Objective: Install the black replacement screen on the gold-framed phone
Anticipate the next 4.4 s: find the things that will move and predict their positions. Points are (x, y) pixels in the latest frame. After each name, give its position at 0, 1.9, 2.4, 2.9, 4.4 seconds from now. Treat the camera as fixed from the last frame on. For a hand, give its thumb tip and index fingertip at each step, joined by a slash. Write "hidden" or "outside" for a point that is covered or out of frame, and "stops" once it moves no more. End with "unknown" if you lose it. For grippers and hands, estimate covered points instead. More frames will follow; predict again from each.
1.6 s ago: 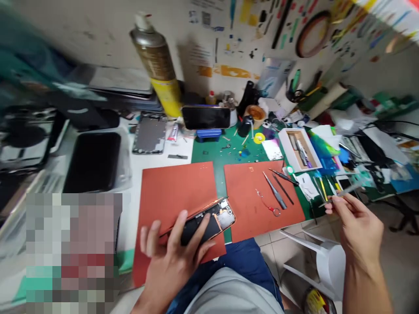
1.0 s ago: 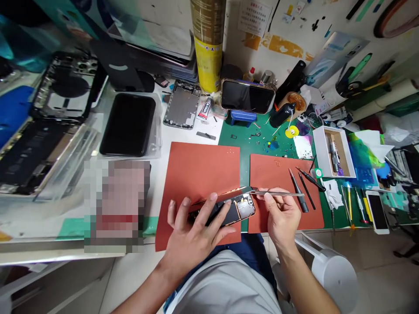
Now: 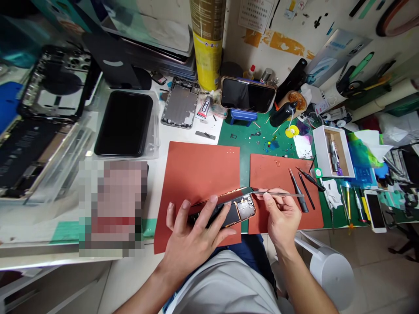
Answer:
thin metal tweezers: (278, 194) (334, 210) stops
gray precision screwdriver: (299, 192) (299, 192) (307, 188) (291, 154) (273, 222)
right hand: (266, 195)/(268, 194) (324, 196)/(317, 196) (307, 195)/(303, 197) (293, 151)/(295, 151) (274, 224)/(281, 210)

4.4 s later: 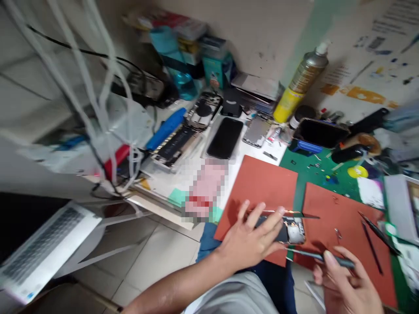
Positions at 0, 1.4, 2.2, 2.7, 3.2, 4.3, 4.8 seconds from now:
gray precision screwdriver: (324, 257) (324, 254) (325, 255) (326, 255) (324, 254) (342, 248) (341, 245)
left hand: (281, 246)/(281, 221) (275, 234)/(283, 220) (276, 235)/(284, 220) (277, 237)/(284, 220) (275, 236)/(283, 220) (275, 235)/(282, 222) (278, 235)/(282, 222)
right hand: (328, 259)/(335, 250) (318, 248)/(334, 250) (318, 248)/(336, 251) (321, 249)/(338, 252) (318, 249)/(335, 251) (325, 242)/(347, 239) (327, 240)/(349, 239)

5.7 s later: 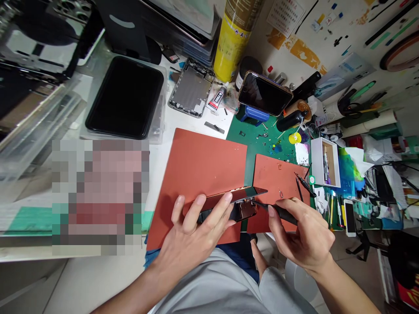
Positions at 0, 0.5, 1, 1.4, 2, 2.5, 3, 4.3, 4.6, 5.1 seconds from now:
gray precision screwdriver: (280, 211) (280, 212) (278, 212) (281, 212) (266, 233) (243, 229) stops
right hand: (272, 207)/(272, 205) (272, 208)/(272, 208) (271, 208)/(271, 207) (276, 213)/(275, 208) (264, 237)/(253, 223) (247, 227)/(240, 223) (246, 228)/(238, 224) (249, 228)/(239, 224) stops

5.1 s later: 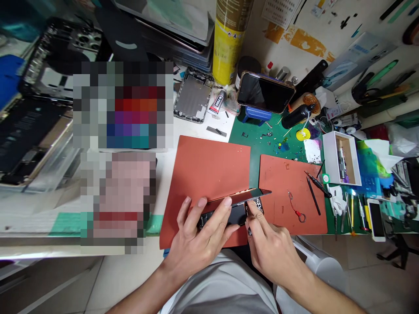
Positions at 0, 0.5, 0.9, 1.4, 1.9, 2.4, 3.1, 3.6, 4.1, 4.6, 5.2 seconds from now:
gray precision screwdriver: (249, 231) (250, 231) (250, 231) (250, 231) (267, 192) (287, 148) (280, 148) (306, 231) (275, 227) (275, 229) (277, 232)

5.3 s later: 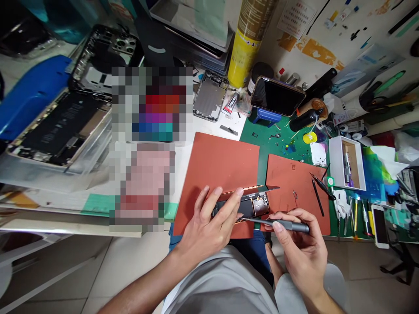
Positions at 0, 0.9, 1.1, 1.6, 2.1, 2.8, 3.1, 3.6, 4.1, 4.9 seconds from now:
gray precision screwdriver: (283, 224) (284, 225) (285, 225) (295, 225) (293, 206) (292, 205) (289, 204) (284, 201) (279, 202) (278, 200)
right hand: (277, 226)/(289, 216) (277, 226)/(289, 219) (276, 225)/(288, 218) (285, 226)/(301, 217) (279, 205)/(292, 198) (278, 206)/(291, 197) (276, 204)/(288, 194) (273, 199)/(275, 192) (274, 208)/(266, 195) (269, 198)/(269, 197)

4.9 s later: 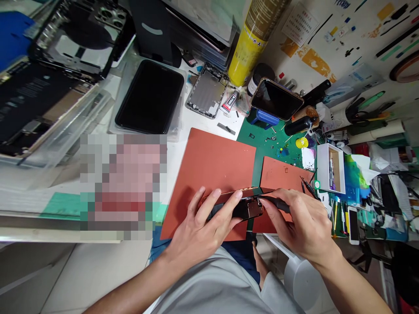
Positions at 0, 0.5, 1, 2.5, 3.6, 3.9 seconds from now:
gray precision screwdriver: (276, 203) (280, 201) (341, 220) (288, 227) (276, 225) (277, 225)
left hand: (237, 217)/(238, 204) (237, 217)/(237, 204) (237, 217)/(236, 205) (236, 217)/(237, 204) (229, 212)/(237, 204) (230, 213)/(236, 204)
right hand: (267, 202)/(269, 200) (268, 199)/(272, 199) (315, 219)/(338, 207) (285, 227)/(298, 217) (271, 225)/(281, 218) (271, 225)/(281, 218)

